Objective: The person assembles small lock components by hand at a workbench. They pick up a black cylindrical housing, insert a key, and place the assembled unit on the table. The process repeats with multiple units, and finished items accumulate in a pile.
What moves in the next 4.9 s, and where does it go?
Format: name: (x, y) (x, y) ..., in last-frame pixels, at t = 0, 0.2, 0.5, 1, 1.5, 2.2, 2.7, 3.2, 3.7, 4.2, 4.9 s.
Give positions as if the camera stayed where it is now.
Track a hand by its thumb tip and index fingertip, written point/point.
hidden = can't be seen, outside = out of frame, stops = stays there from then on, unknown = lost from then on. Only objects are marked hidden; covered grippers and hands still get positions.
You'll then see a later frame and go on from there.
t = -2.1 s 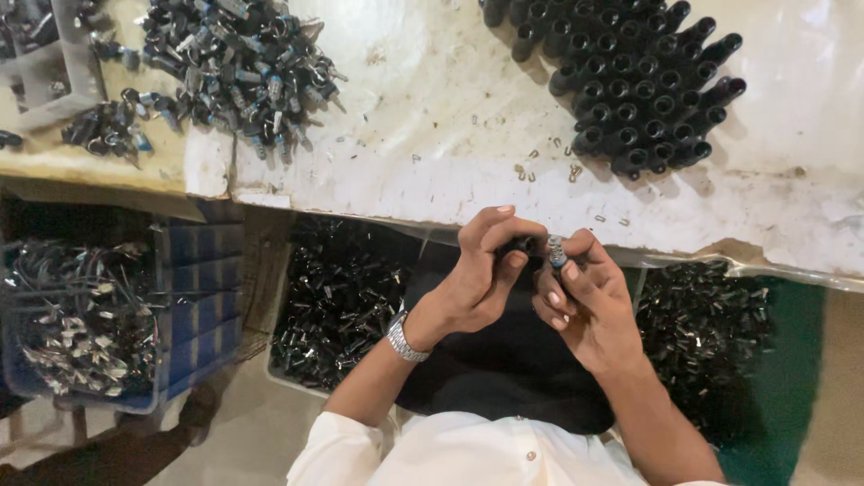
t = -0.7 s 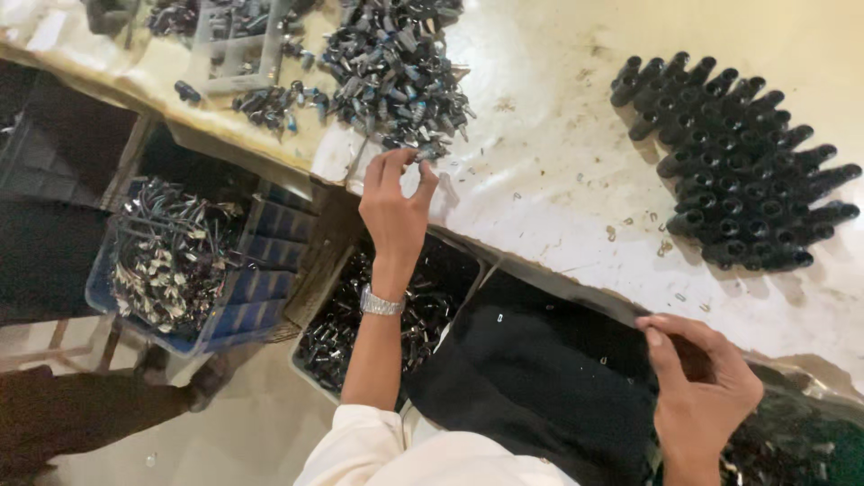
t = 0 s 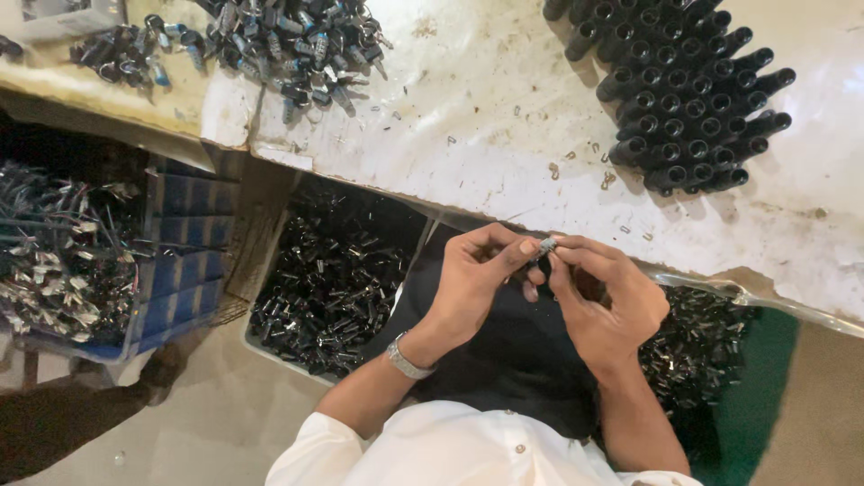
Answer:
lock cylinder with key: (543, 248) (556, 269) (609, 266) (652, 239) (627, 265) (470, 179) (596, 270) (607, 281) (573, 259) (582, 275) (596, 277)
black cylindrical housing: hidden hidden (503, 82) (508, 106) (525, 121) stops
left hand: (527, 246)/(536, 252) (545, 273)/(543, 264) (551, 88)/(554, 70) (522, 113)/(503, 89) (508, 166)/(500, 158) (478, 188)/(492, 181) (589, 286)/(599, 251) (586, 298)/(606, 268) (562, 276)/(572, 244) (571, 294)/(583, 265) (565, 298)/(583, 257)
right hand: (556, 257)/(571, 250) (561, 272)/(569, 248) (621, 267)/(614, 255) (643, 249)/(667, 232) (613, 268)/(627, 268) (675, 248)/(689, 222) (611, 275)/(628, 269) (603, 290)/(625, 283) (629, 292)/(634, 270) (596, 285)/(608, 279) (601, 279)/(595, 266)

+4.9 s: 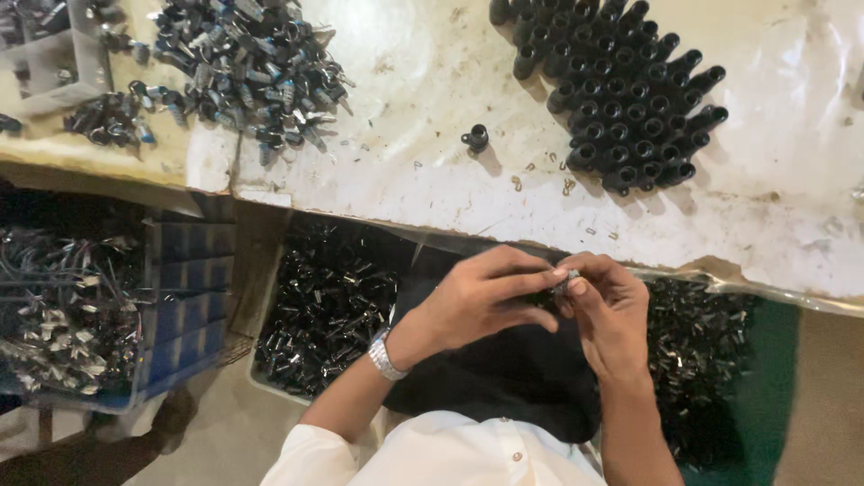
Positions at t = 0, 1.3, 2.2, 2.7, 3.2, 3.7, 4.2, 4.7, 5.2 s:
lock cylinder with key: hidden (414, 305) (459, 231) (524, 267) (607, 272) (551, 262) (527, 280) hidden hidden
black cylindrical housing: hidden hidden hidden hidden (524, 49) (514, 254) (504, 276) hidden hidden
left hand: (540, 303)/(548, 263) (401, 299)/(411, 275) (443, 223)/(457, 212) (512, 287)/(513, 264) (524, 71)/(514, 43) (514, 263)/(504, 247) (495, 286)/(494, 245) (337, 250)/(346, 223) (381, 180)/(383, 154)
right hand: (574, 282)/(568, 269) (494, 278)/(499, 246) (533, 256)/(541, 246) (534, 276)/(544, 262) (607, 265)/(596, 251) (565, 271)/(556, 261) (515, 280)/(522, 272) (519, 215)/(518, 185) (569, 239)/(567, 229)

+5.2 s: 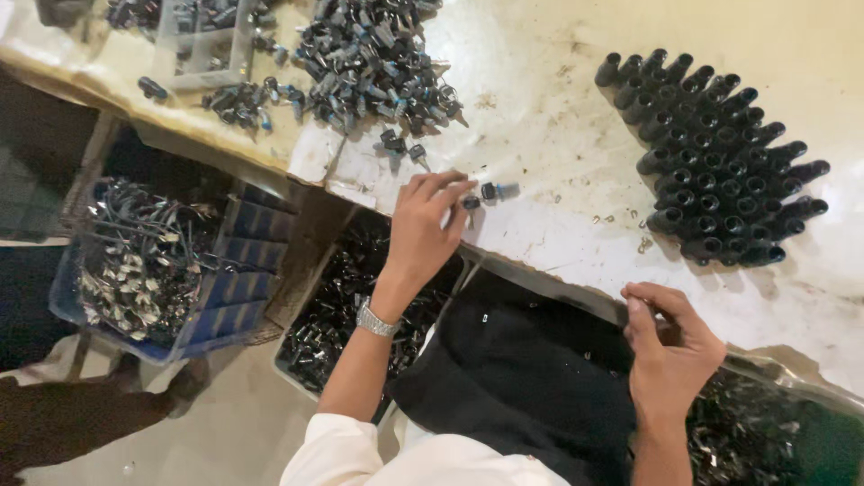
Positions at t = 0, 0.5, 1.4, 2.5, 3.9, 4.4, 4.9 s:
lock cylinder with key: (497, 193) (529, 233) (597, 321) (626, 325) hidden hidden hidden
pile of lock cylinders with keys: (375, 65) (375, 65) (375, 65) (375, 65) (384, 69) (404, 82) (425, 97)
left hand: (464, 205)/(472, 182) (483, 226)/(513, 198) (581, 315)/(594, 325) (594, 310)/(637, 268) (419, 53)/(377, 17) unknown
right hand: (639, 299)/(639, 288) (617, 308)/(622, 296) (613, 326)/(629, 326) (637, 341)/(636, 327) (615, 243)/(621, 239) (641, 276)/(649, 258) (653, 282)/(655, 262)

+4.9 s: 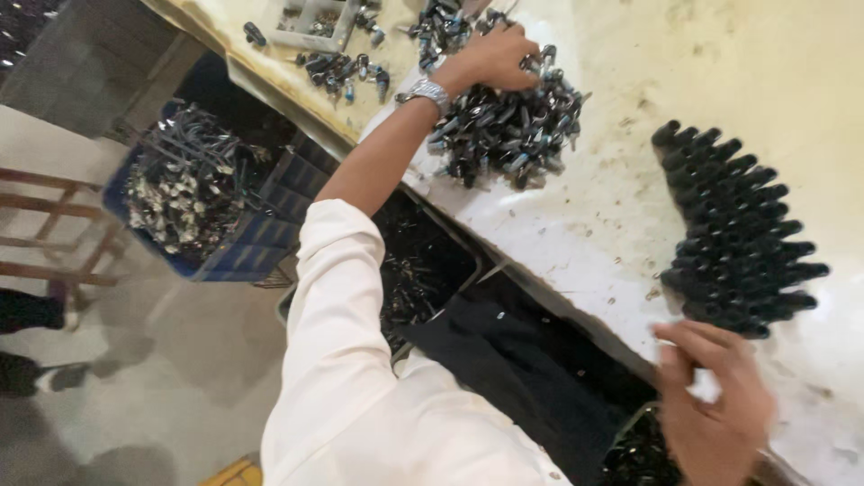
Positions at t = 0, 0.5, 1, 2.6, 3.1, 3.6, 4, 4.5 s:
lock cylinder with key: hidden hidden hidden hidden (587, 258) (624, 309) (654, 350) (699, 349)
left hand: (581, 79)/(585, 39) (589, 70)/(581, 52) (566, 194)/(559, 182) (524, 185)/(519, 169) (569, 253)/(582, 261) (581, 296)/(586, 291) (626, 248)/(627, 240) (689, 212)/(680, 190)
right hand: (664, 328)/(672, 312) (624, 321)/(636, 293) (624, 326)/(642, 302) unknown

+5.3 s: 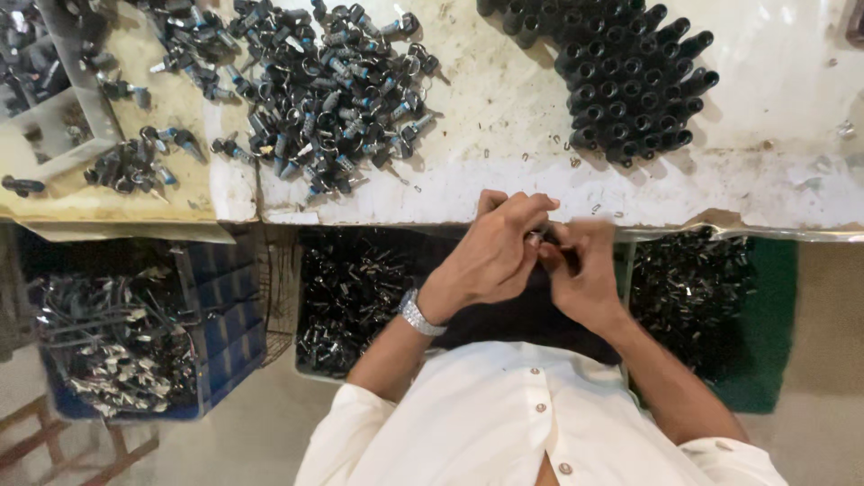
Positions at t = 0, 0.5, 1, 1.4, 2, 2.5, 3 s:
lock cylinder with key: hidden hidden (467, 162) (548, 209) (633, 221) (574, 204) (552, 233)
black cylindrical housing: hidden hidden hidden hidden (581, 132) (559, 218) hidden
left hand: (529, 239)/(551, 207) (400, 249)/(404, 217) (484, 162)/(469, 143) (542, 221)/(537, 195) (576, 154)/(568, 119) (559, 212)/(575, 189) (521, 230)/(526, 190)
right hand: (541, 251)/(554, 237) (518, 198)/(520, 162) (568, 205)/(569, 188) (555, 212)/(566, 207) (634, 220)/(633, 209) (591, 216)/(584, 206) (533, 244)/(545, 236)

